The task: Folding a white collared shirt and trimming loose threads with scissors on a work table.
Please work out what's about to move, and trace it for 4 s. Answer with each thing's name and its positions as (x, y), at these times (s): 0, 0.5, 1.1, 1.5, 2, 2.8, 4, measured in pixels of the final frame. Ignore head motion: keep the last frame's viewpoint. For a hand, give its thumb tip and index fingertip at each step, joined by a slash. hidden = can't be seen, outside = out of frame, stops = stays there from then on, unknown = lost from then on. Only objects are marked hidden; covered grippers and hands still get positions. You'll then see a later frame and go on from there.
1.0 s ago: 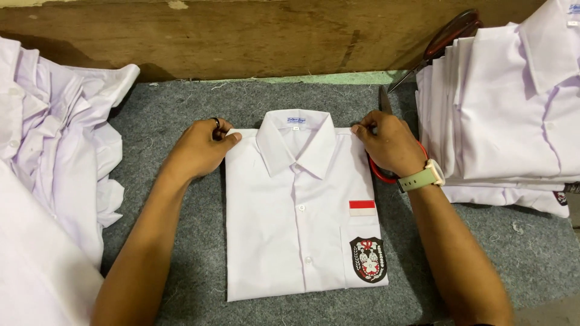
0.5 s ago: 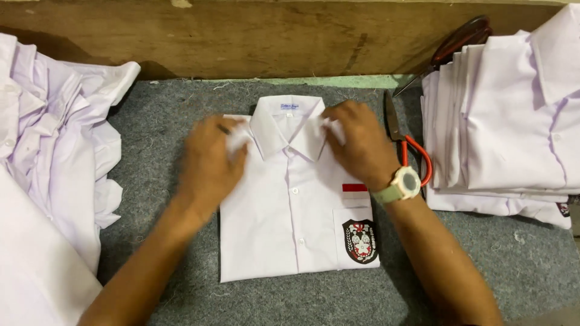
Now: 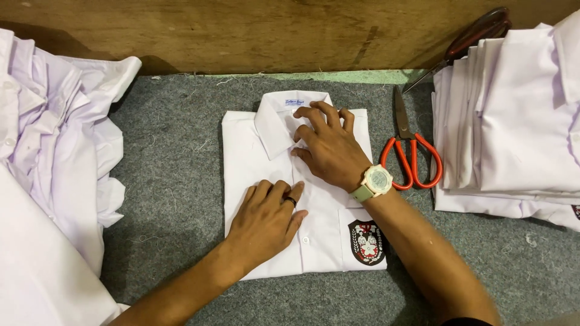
left hand: (303, 212)/(300, 187) (288, 197)/(281, 168) (256, 168)/(239, 140) (241, 155)/(213, 115) (271, 177)/(265, 128) (310, 268)/(326, 198) (314, 325)/(327, 284)
right hand: (297, 150)/(301, 141) (295, 150)/(301, 139) (295, 149)/(300, 137) (297, 150)/(300, 139) (298, 152)/(303, 132) (328, 244)/(325, 203) (370, 209)/(379, 207)

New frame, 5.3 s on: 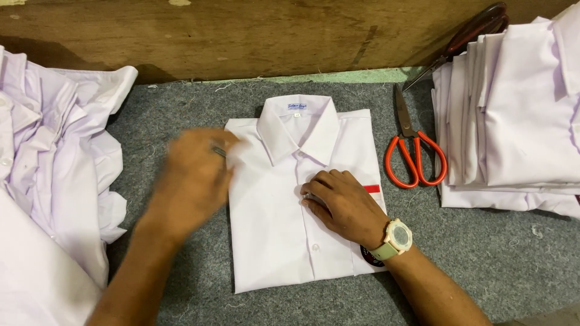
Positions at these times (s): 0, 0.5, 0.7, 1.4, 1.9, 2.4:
left hand: (232, 165)/(238, 149) (265, 191)/(259, 195) (213, 152)/(219, 156) (270, 191)/(267, 191) (214, 135)/(173, 98) (307, 166)/(317, 129)
right hand: (306, 201)/(304, 193) (306, 201)/(303, 192) (305, 201)/(303, 193) (305, 201)/(304, 193) (305, 201)/(307, 192) (287, 233)/(289, 191)

